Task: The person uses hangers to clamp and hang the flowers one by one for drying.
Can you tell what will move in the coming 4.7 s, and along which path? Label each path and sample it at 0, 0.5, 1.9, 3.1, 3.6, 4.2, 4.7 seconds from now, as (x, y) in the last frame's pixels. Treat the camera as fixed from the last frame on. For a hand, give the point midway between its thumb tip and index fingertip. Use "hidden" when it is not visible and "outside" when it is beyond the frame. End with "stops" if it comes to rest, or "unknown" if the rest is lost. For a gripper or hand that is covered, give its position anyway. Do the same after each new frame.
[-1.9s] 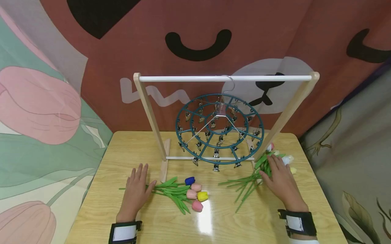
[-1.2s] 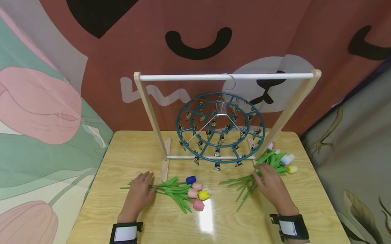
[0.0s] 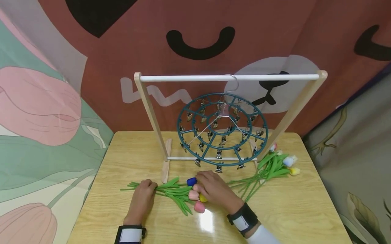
light pink tulip: (170, 191) (170, 191) (172, 168) (172, 163) (176, 161) (181, 159) (181, 158)
left hand: (156, 188) (156, 189) (168, 173) (181, 168) (185, 168) (187, 167) (188, 165)
right hand: (198, 182) (186, 184) (189, 179) (197, 162) stops

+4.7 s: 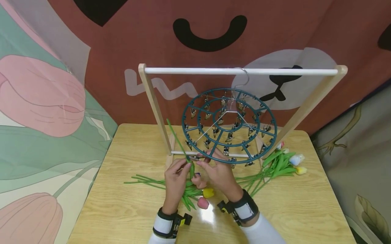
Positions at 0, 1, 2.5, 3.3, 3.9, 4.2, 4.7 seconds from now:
light pink tulip: (185, 155) (189, 154) (195, 150) stops
deep pink tulip: (185, 193) (185, 193) (185, 193) (185, 193) (182, 185) (192, 183) (196, 184)
left hand: (192, 162) (195, 162) (186, 165) (168, 182) (173, 183) (181, 183) (188, 185)
right hand: (199, 160) (200, 158) (237, 174) (249, 168) (240, 175) (229, 180) (222, 191)

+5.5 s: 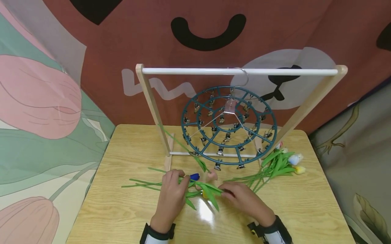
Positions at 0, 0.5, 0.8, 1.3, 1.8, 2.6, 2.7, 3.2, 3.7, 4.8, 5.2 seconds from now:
deep pink tulip: (194, 182) (193, 166) (193, 165) (193, 163) (196, 161) (199, 162) (198, 162) (200, 162) (199, 161) (195, 159) (193, 159)
left hand: (189, 181) (200, 174) (205, 171) (204, 170) (206, 170) (208, 169) (208, 169) (209, 170) (209, 170) (205, 168) (202, 167)
right hand: (220, 194) (222, 183) (218, 181) (220, 173) (218, 165) (217, 164) (216, 164) (214, 163) (214, 163) (216, 172) (232, 175)

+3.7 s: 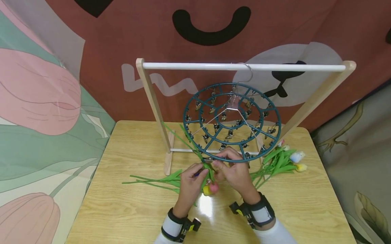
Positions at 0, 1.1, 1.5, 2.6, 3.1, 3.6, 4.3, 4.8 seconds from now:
deep pink tulip: (200, 159) (196, 156) (195, 156) stops
left hand: (210, 167) (206, 165) (203, 165) (197, 163) (179, 175) (170, 179) stops
right hand: (215, 161) (217, 170) (233, 173) (254, 170) (251, 172) (240, 179) (213, 192) (199, 194)

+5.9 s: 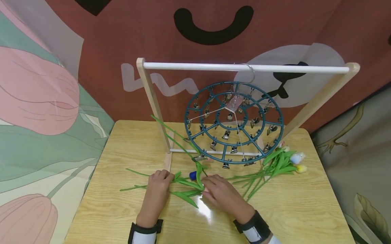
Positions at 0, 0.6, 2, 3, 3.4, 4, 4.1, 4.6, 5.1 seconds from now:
light pink tulip: (176, 181) (183, 186) (179, 174) (181, 174) (181, 173) (198, 173) (198, 173) (205, 170) (208, 170)
left hand: (171, 181) (181, 185) (190, 179) (189, 179) (193, 180) (206, 178) (208, 177) (214, 173) (217, 174)
right hand: (202, 188) (204, 193) (210, 186) (226, 167) (226, 166) (222, 167) (222, 167) (223, 170) (220, 171)

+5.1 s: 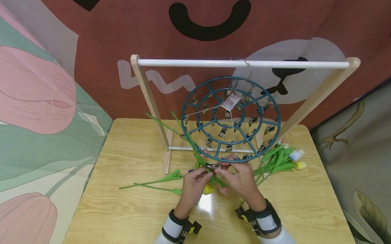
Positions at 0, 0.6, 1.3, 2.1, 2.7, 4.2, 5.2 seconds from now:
light pink tulip: (206, 167) (206, 168) (206, 168) (202, 164) (205, 159) stops
blue tulip: (168, 180) (168, 180) (168, 180) (168, 180) (168, 180) (172, 181) (199, 185)
left hand: (215, 172) (217, 172) (216, 173) (209, 169) (203, 171) (170, 180) (205, 186)
right hand: (219, 169) (218, 169) (218, 169) (246, 173) (268, 166) (243, 182) (221, 188)

